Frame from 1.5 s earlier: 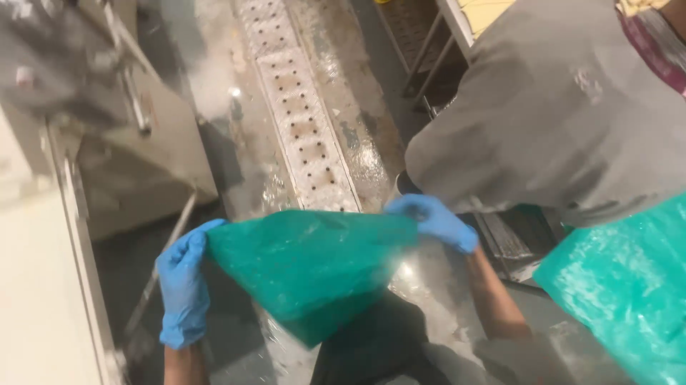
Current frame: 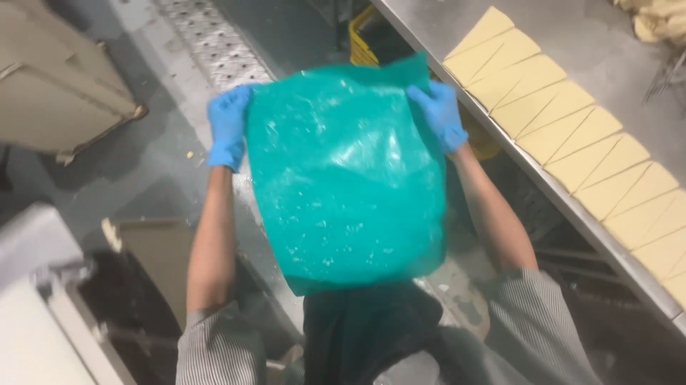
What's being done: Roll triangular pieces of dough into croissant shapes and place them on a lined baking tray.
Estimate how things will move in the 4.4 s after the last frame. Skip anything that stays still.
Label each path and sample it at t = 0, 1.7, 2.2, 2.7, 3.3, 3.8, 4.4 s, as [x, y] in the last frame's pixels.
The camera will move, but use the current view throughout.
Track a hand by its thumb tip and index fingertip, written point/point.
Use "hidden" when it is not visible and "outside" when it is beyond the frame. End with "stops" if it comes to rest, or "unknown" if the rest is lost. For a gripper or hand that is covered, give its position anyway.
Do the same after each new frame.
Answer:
green plastic sheet: [345, 180] outside outside outside stops
croissant dough triangle: hidden hidden [591, 30] [591, 30] [591, 30] [551, 42] [542, 45]
left hand: [249, 90]/[260, 90] outside outside [439, 40]/outside [478, 81]/[504, 54] [581, 24]/[581, 17] [579, 21]/[578, 27]

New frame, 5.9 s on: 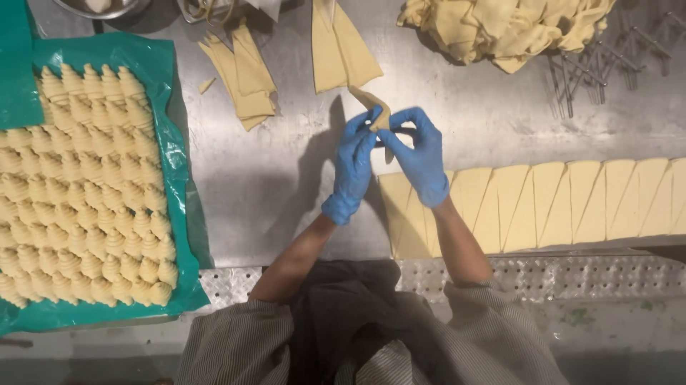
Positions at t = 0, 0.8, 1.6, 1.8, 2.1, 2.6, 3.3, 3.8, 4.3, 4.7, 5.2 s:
croissant dough triangle: [374, 110] [376, 169] [341, 168] [332, 168] [327, 151] [249, 234] [320, 183] [325, 192] [321, 178] [323, 168] [322, 165]
croissant dough triangle: [377, 113] [384, 175] [382, 161] [393, 140] [397, 69] hidden hidden hidden hidden [369, 76] [369, 76]
left hand: [371, 135]/[379, 120] [377, 185]/[384, 172] [318, 174]/[332, 163] [305, 175]/[323, 160] [309, 180]/[300, 161] [260, 234]/[242, 219] [312, 206]/[300, 192] [330, 259]/[311, 235] [347, 242]/[323, 206] [348, 238]/[325, 204] [349, 237]/[326, 200]
right hand: [381, 136]/[391, 127] [390, 181]/[392, 181] [410, 156]/[397, 154] [424, 125]/[409, 124] [416, 61]/[406, 53] unknown

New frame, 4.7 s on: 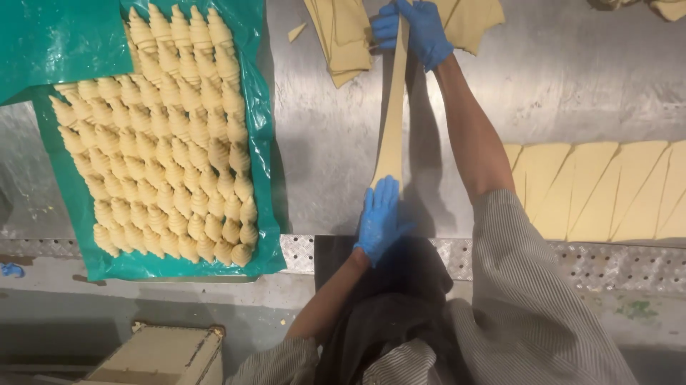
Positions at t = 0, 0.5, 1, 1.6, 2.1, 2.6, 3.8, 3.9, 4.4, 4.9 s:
croissant dough triangle: [392, 134] [392, 131] [383, 146] [383, 146] [386, 153] [385, 156] [387, 158] stops
left hand: [414, 222]/[393, 181] [415, 221]/[395, 178] [375, 204]/[347, 162] [374, 221]/[355, 178] [386, 244]/[380, 196] [385, 241]/[379, 194] [386, 214]/[384, 179] [381, 209]/[384, 180] [379, 189]/[386, 177] [379, 185]/[385, 170]

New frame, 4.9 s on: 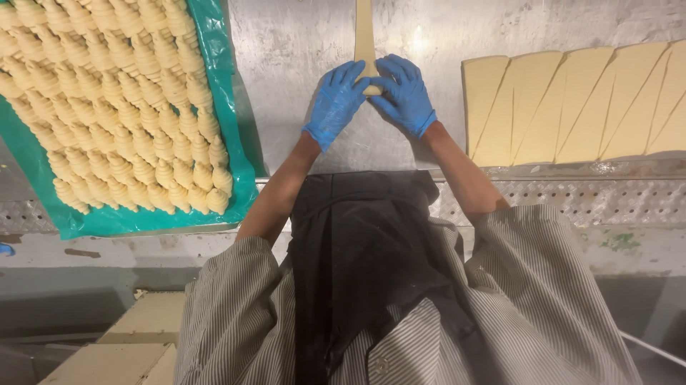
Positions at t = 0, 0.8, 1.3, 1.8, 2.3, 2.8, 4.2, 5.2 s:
croissant dough triangle: [369, 73] [402, 72] [412, 99] [414, 115] [420, 114] [426, 114] stops
left hand: [362, 98]/[367, 78] [387, 73]/[396, 58] [402, 107]/[410, 89] [404, 122]/[413, 94] [413, 126]/[424, 103] [409, 117]/[423, 95] [422, 130]/[430, 103] [418, 125]/[432, 95]
right hand: [369, 99]/[371, 81] [408, 82]/[413, 71] [420, 112]/[434, 108] [427, 125]/[447, 119] [430, 129]/[446, 112] [435, 127]/[454, 115] [438, 128]/[454, 114] [441, 128]/[457, 119]

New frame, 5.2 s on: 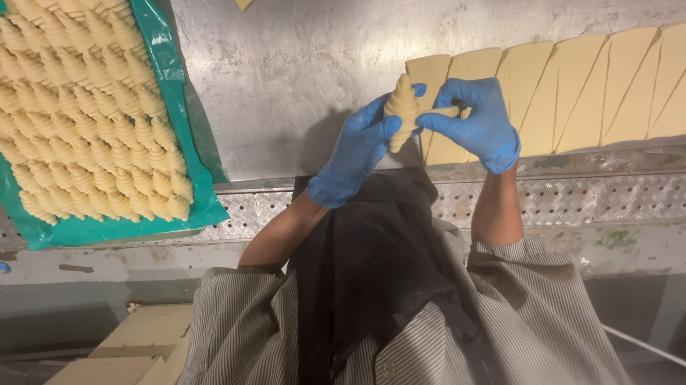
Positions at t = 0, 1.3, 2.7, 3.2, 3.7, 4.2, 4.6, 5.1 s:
croissant dough triangle: [402, 109] [395, 106] [87, 198] [77, 207] [70, 218] stops
croissant dough triangle: hidden hidden hidden hidden outside outside outside [348, 110]
left hand: [397, 120]/[409, 92] [396, 124]/[400, 89] [89, 206]/[60, 209] [89, 205]/[55, 214] [270, 121]/[243, 98] [357, 116]/[340, 78] [330, 88]/[334, 69] [348, 137]/[346, 130]
right hand: [420, 123]/[435, 113] [413, 112]/[420, 110] [219, 99]/[224, 57] [366, 67]/[366, 57] outside outside [345, 23]/[352, 21] [351, 81]/[334, 88]

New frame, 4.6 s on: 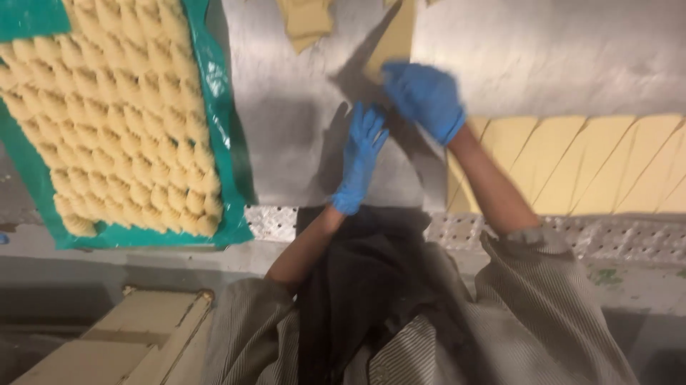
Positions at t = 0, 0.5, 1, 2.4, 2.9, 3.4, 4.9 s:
croissant dough triangle: [393, 45] [368, 138] [367, 139] [372, 114] [377, 129] [377, 129] [370, 124]
left hand: [362, 129]/[364, 107] [369, 169]/[367, 162] [385, 203]/[375, 170] [389, 186]/[373, 144] [376, 200]/[352, 149] [371, 219]/[355, 172] [382, 204]/[366, 158]
right hand: [389, 78]/[395, 76] [379, 119]/[361, 122] [359, 120]/[350, 122] unknown

